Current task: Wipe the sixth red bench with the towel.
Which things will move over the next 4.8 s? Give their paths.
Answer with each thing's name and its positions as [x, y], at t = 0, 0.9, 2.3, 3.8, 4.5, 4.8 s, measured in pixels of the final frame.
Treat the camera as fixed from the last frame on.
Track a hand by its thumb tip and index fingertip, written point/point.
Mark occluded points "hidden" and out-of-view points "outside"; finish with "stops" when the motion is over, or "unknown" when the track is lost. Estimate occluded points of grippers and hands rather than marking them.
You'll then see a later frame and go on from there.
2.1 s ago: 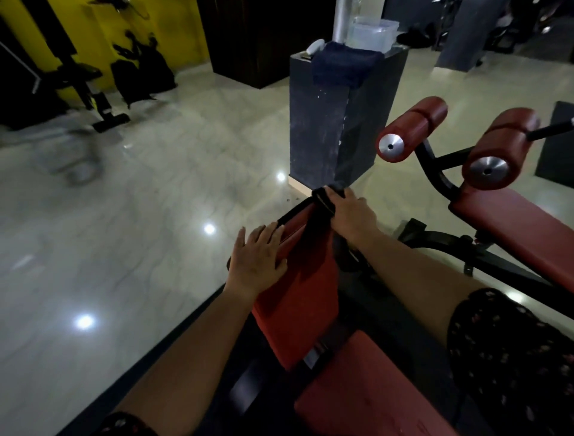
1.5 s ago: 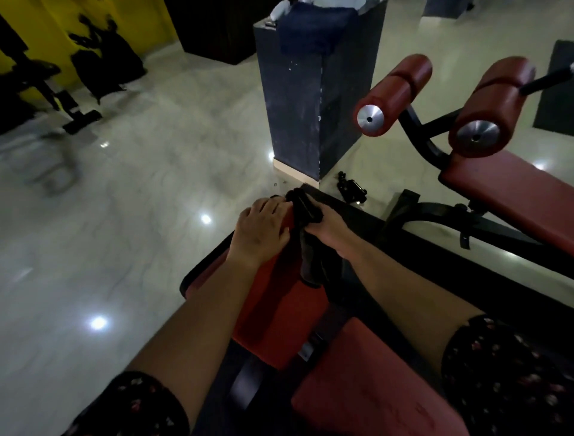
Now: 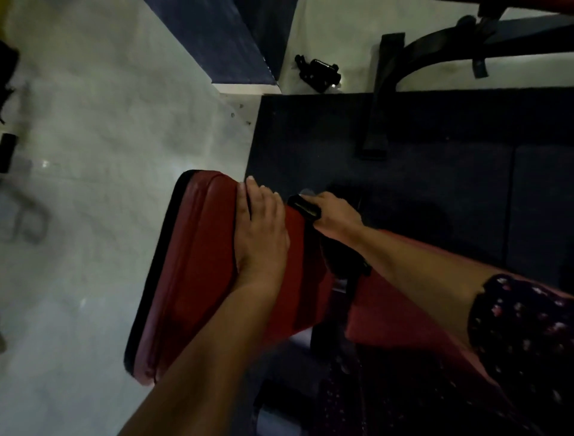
dark gray towel with yellow trim: [325, 232] [344, 232] [352, 284] [322, 346] [275, 369] [313, 346]
left hand: [288, 221]/[277, 182] [323, 243]/[328, 208] [328, 284]/[334, 252] [267, 338]/[278, 322] [232, 352]/[199, 340] [225, 362]/[164, 339]
right hand: [315, 216]/[297, 189] [341, 233]/[327, 208] [349, 274]/[350, 248] [329, 334]/[326, 326] [281, 354]/[309, 328] [313, 351]/[286, 341]

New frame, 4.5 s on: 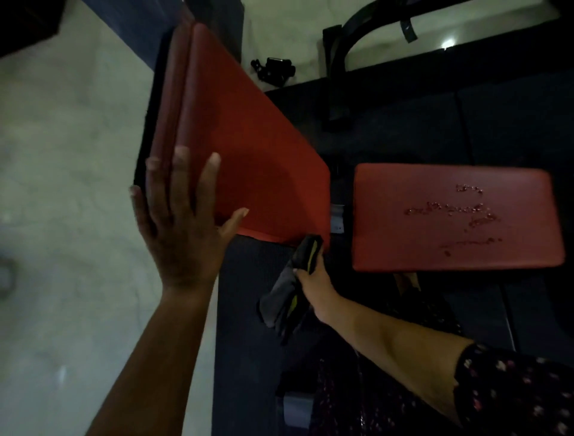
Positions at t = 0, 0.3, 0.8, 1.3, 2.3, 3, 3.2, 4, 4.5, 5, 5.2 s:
dark gray towel with yellow trim: [291, 288] [324, 249] [323, 225] [300, 212] [231, 158] [165, 112] [186, 34] [222, 9] outside [476, 30] outside
left hand: [245, 201]/[209, 155] [239, 207]/[174, 155] [237, 207]/[184, 157] [180, 187]/[173, 154] [155, 222]/[135, 195] [174, 178]/[116, 198] [181, 162]/[147, 135] [190, 67]/[155, 52] [213, 71]/[190, 23] [355, 89]/[352, 30] [457, 111]/[466, 42]
right hand: [294, 268]/[316, 241] [325, 259]/[297, 247] [330, 251]/[312, 247] [296, 245]/[275, 245] [228, 187]/[192, 214] [172, 125]/[109, 142] [177, 63]/[121, 69] [242, 18]/outside outside [514, 48]/[452, 9] outside

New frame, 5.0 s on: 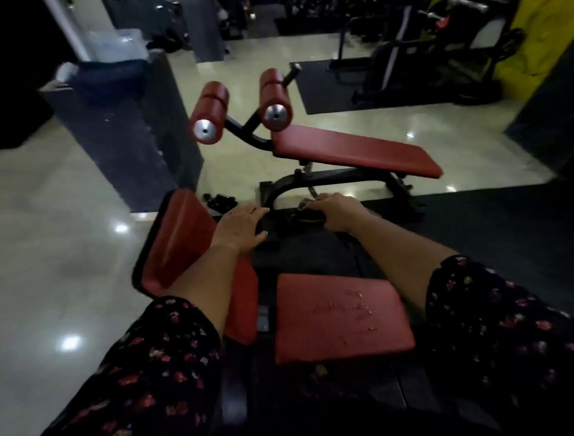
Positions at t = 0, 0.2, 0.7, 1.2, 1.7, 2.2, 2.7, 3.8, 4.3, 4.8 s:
dark gray towel with yellow trim: [312, 214] [358, 230] [484, 279] [567, 277] [524, 232] [467, 209] [423, 249] [309, 314] [291, 335] [289, 336]
left hand: [267, 230]/[266, 206] [309, 243]/[310, 217] [420, 269]/[428, 241] [495, 276]/[503, 250] [472, 241]/[473, 218] [438, 224]/[428, 205] [406, 295]/[383, 274] [294, 370]/[276, 359] [293, 354]/[274, 365] [302, 351]/[272, 365]
right hand: [325, 222]/[303, 206] [375, 241]/[351, 221] [496, 292]/[477, 265] outside/[564, 250] [542, 241]/[536, 226] [482, 213]/[469, 201] [439, 249]/[419, 240] [310, 318]/[291, 317] [287, 340]/[272, 350] [287, 344]/[274, 359]

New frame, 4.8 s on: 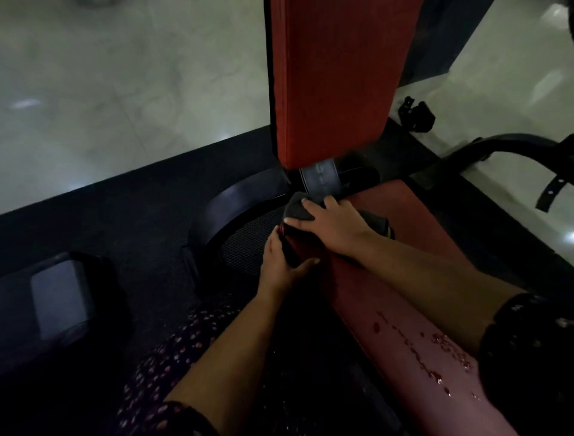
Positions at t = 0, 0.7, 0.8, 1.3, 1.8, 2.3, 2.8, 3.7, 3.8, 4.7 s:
dark gray towel with yellow trim: [327, 220] [384, 219] [361, 225] [381, 221] [421, 211] [411, 207] [414, 200] [369, 249] [364, 262] [390, 267]
left hand: [317, 258]/[276, 225] [311, 246]/[287, 217] [317, 246]/[292, 218] [324, 245]/[296, 216] [328, 243]/[298, 216] [330, 247]/[309, 215] [332, 245]/[316, 216] [305, 261]/[305, 225] [295, 248]/[300, 223] [329, 242]/[341, 222]
right hand: [314, 225]/[283, 215] [350, 214]/[324, 202] [332, 223]/[310, 209] [369, 223]/[341, 207] [398, 208]/[377, 190] [385, 206]/[365, 191] [392, 199]/[376, 181] [350, 251]/[331, 226] [342, 263]/[315, 243] [376, 269]/[349, 249]

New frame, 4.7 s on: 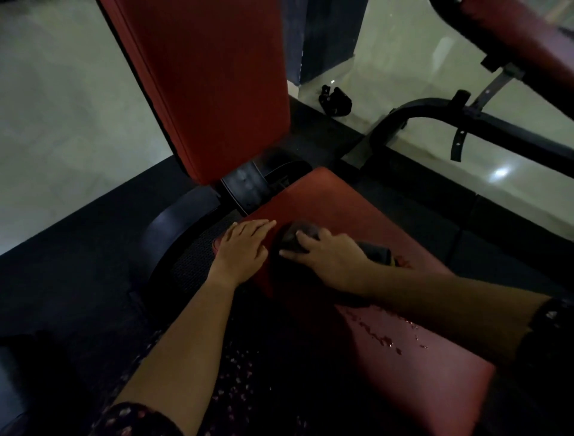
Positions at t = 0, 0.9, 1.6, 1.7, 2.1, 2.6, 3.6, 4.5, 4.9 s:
dark gray towel with yellow trim: [325, 252] [387, 225] [342, 308] [354, 305] [406, 227] [413, 238] [384, 328] [449, 276] [395, 359]
left hand: [265, 245]/[272, 221] [278, 247]/[288, 237] [290, 253]/[301, 239] [294, 254]/[311, 239] [306, 257]/[315, 240] [305, 257]/[313, 244] [318, 265]/[323, 247] [341, 287]/[351, 266] [339, 281]/[345, 267]
right hand: [313, 257]/[283, 245] [364, 229]/[351, 209] [315, 326]/[285, 310] [331, 317]/[299, 301] [382, 226]/[370, 203] [392, 234]/[383, 211] [368, 333]/[337, 314] [420, 274]/[417, 240] [365, 370]/[345, 335]

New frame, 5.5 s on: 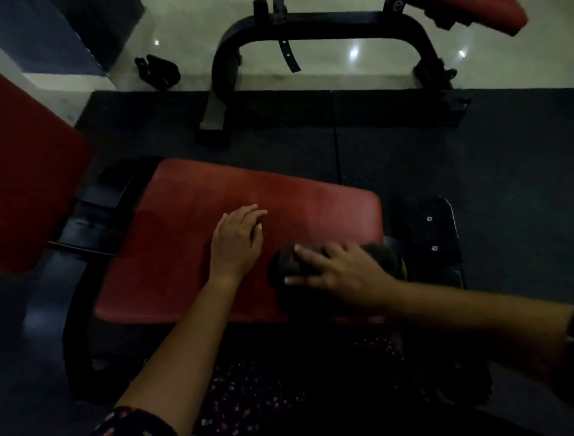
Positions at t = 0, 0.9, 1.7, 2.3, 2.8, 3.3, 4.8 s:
dark gray towel with yellow trim: [334, 268] [348, 192] [355, 277] [405, 281] [379, 191] [386, 260] [148, 184]
left hand: [258, 225]/[263, 213] [289, 225]/[287, 203] [284, 223]/[286, 204] [327, 237]/[328, 218] [324, 242]/[331, 224] [326, 244]/[330, 226] [150, 251]/[98, 253]
right hand: [318, 282]/[289, 277] [324, 195]/[313, 170] [341, 285]/[315, 265] [383, 287]/[354, 270] [379, 196]/[366, 169] [387, 269]/[378, 224] [132, 205]/[111, 211]

